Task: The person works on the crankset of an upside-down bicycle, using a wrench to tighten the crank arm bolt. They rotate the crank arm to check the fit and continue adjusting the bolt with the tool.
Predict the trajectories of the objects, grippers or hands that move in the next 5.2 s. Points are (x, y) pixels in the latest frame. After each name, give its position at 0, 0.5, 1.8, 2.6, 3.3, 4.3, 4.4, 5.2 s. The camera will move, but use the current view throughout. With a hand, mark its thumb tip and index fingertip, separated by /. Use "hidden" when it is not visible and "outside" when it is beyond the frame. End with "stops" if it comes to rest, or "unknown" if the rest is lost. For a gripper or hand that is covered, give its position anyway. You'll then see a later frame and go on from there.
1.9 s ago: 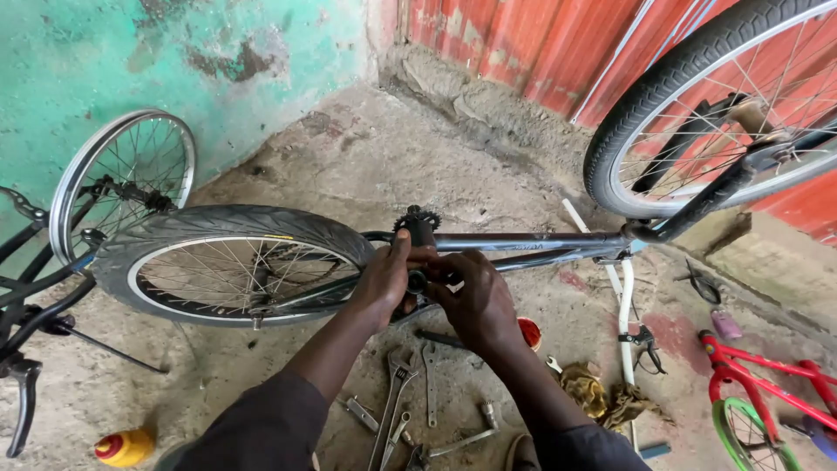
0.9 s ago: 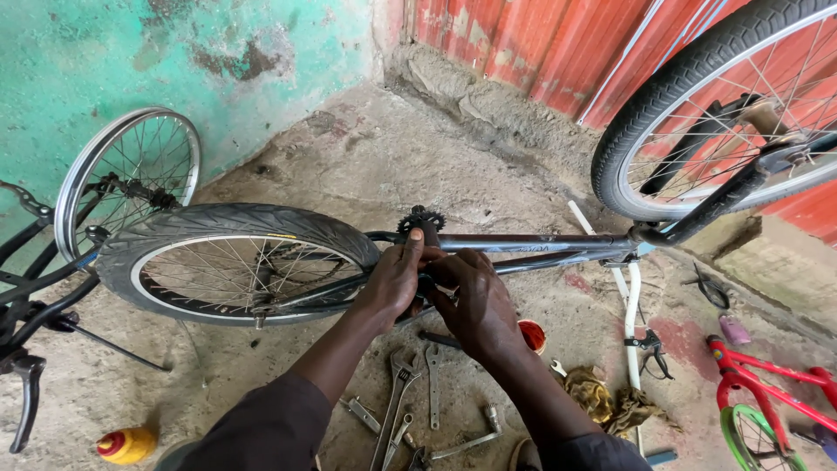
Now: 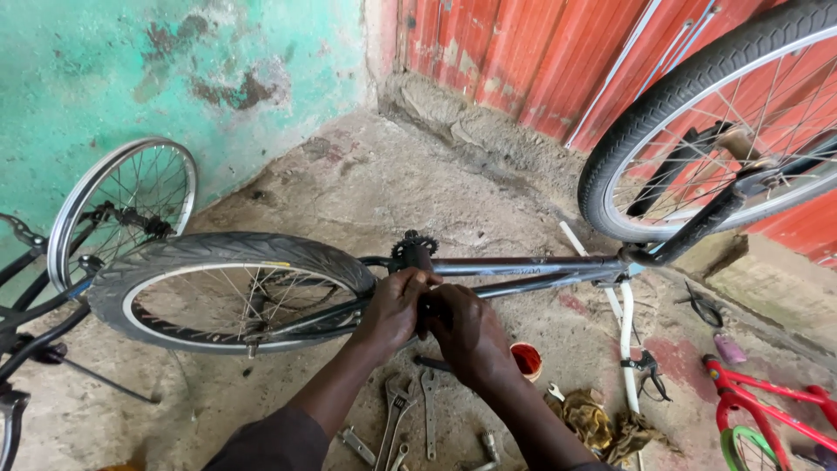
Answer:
dark metal ring nut: hidden hidden (414, 310) (411, 303) (429, 286) (454, 275) (454, 276) (441, 289)
left hand: (426, 272)/(444, 284) (428, 282)/(439, 283) (390, 255)/(438, 268) (371, 248)/(432, 255) (397, 257)/(411, 279) (422, 277)/(436, 278) (422, 276)/(435, 277) (433, 284)/(443, 276)
right hand: (429, 314)/(426, 328) (434, 317)/(433, 308) (427, 321)/(429, 300) (414, 320)/(413, 309) (442, 287)/(435, 290) (469, 276)/(462, 278) (470, 274)/(463, 277) (445, 293)/(446, 286)

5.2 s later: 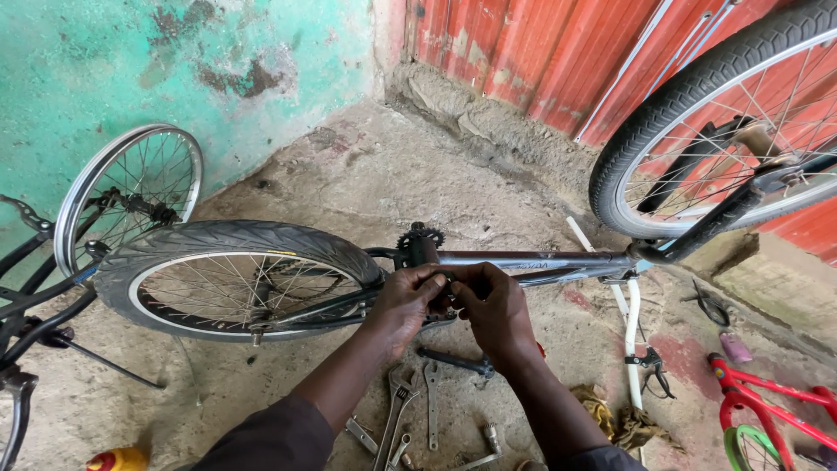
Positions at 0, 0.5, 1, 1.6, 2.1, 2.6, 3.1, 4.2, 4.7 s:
left hand: (439, 278)/(450, 270) (435, 273)/(446, 267) (433, 265)/(451, 266) (448, 262)/(468, 281) (442, 261)/(459, 280) (434, 256)/(455, 249) (442, 259)/(456, 269) (401, 243)/(407, 261) (432, 258)/(444, 283)
right hand: (452, 287)/(453, 280) (461, 278)/(456, 278) (448, 286)/(447, 288) (489, 253)/(460, 290) (449, 283)/(446, 289) (473, 267)/(457, 279) (470, 268)/(455, 279) (474, 282)/(470, 277) (447, 282)/(448, 285)

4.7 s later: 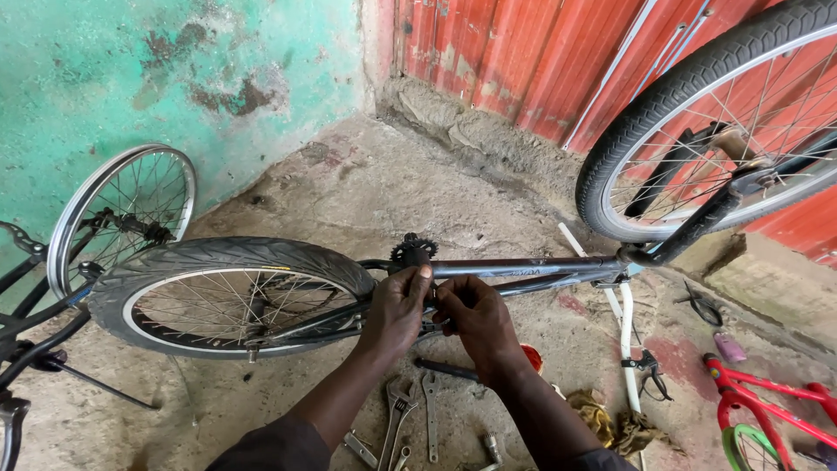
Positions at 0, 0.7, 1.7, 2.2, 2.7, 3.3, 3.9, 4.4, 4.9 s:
black crank arm with sprocket: (412, 243) (412, 243) (412, 243) (412, 243) (412, 243) (413, 241) (453, 222) (436, 211) (435, 212)
dark metal ring nut: (432, 294) (443, 291) (407, 318) (422, 315) (432, 313) (424, 308) (429, 309) (433, 309) (429, 314)
left hand: (421, 269)/(434, 294) (438, 283)/(445, 297) (403, 309)/(429, 311) (336, 225)/(356, 222) (341, 224)/(362, 223) (391, 215)/(395, 227) (415, 228)/(404, 251) (417, 211)/(413, 234) (414, 217)/(411, 232)
right hand: (436, 293)/(437, 295) (452, 281)/(453, 302) (416, 318)/(409, 324) (450, 306)/(446, 312) (443, 316)/(436, 309) (439, 296)/(418, 303) (429, 295)/(434, 311) (441, 309)/(421, 313) (436, 316)/(437, 315)

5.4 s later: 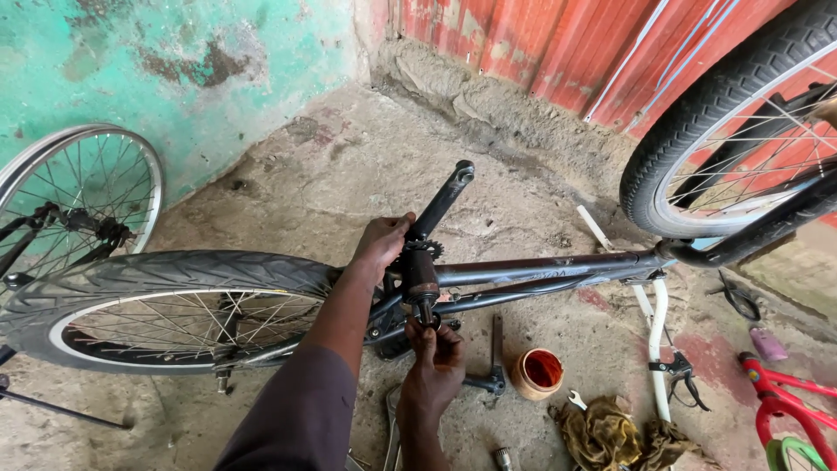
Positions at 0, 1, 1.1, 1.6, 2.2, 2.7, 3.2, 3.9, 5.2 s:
black crank arm with sprocket: (438, 207) (398, 208) stops
dark metal ring nut: (426, 321) (425, 306) (425, 304) (426, 310) (428, 306) (430, 298) stops
left hand: (412, 216)/(410, 227) (390, 199)/(413, 231) (387, 198)/(408, 227) (389, 195)/(412, 227) (391, 198)/(409, 226) (392, 199)/(409, 227) (392, 200)/(405, 230) (392, 197)/(409, 232) (381, 192)/(412, 223)
right hand: (427, 332)/(433, 329) (413, 321)/(436, 312) (412, 319)/(436, 312) (412, 324)/(437, 311) (414, 316)/(442, 314) (422, 308)/(437, 303) stops

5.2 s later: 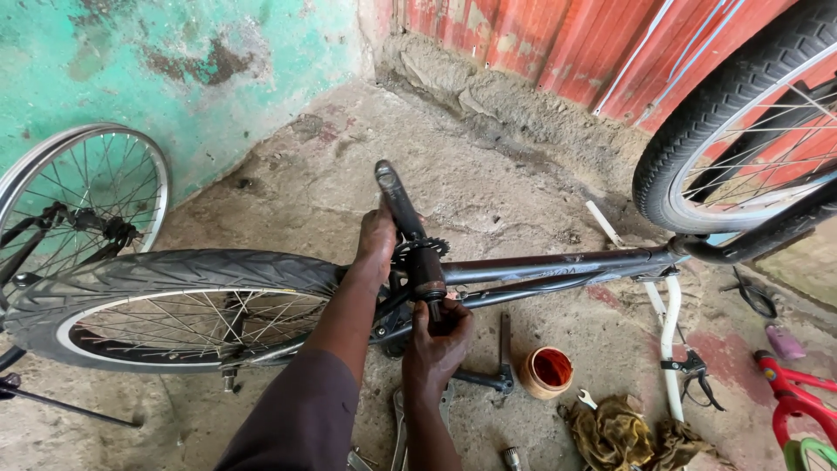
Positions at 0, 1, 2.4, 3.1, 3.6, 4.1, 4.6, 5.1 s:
black crank arm with sprocket: (400, 208) (385, 213) (395, 213) (392, 212) (396, 211) (408, 214) (443, 204) (446, 203)
left hand: (385, 191)/(417, 223) (272, 190)/(339, 139) (347, 156)/(368, 173) (357, 152)/(364, 160) (366, 147)/(372, 163) (400, 146)/(391, 171) (429, 201)/(427, 203) (458, 219)/(441, 211)

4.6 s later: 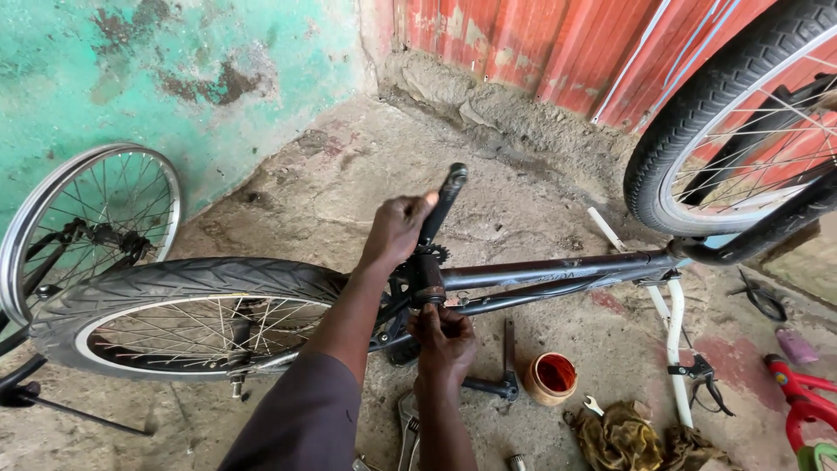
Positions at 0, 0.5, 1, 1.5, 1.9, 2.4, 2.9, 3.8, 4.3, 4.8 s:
black crank arm with sprocket: (441, 209) (444, 208) (436, 205) (399, 223) (388, 223) (391, 221) (374, 236) (380, 230) stops
small metal lock ring: hidden hidden hidden hidden (363, 224) (361, 245) (437, 319) (430, 325) (430, 319) (427, 317)
left hand: (426, 206)/(426, 208) (455, 223)/(439, 216) (445, 224)/(435, 217) (401, 172)/(392, 203) (325, 191)/(362, 202) (299, 207)/(379, 204) (349, 202)/(348, 208) (346, 195)/(344, 217) stops
right hand: (431, 307)/(436, 315) (428, 309)/(441, 312) (423, 309)/(440, 311) (420, 312)/(438, 309) (413, 248)/(423, 252) (367, 270)/(368, 253) (454, 320)/(443, 321) (433, 330)/(444, 324) (419, 326)/(438, 317) (423, 328)/(441, 312)

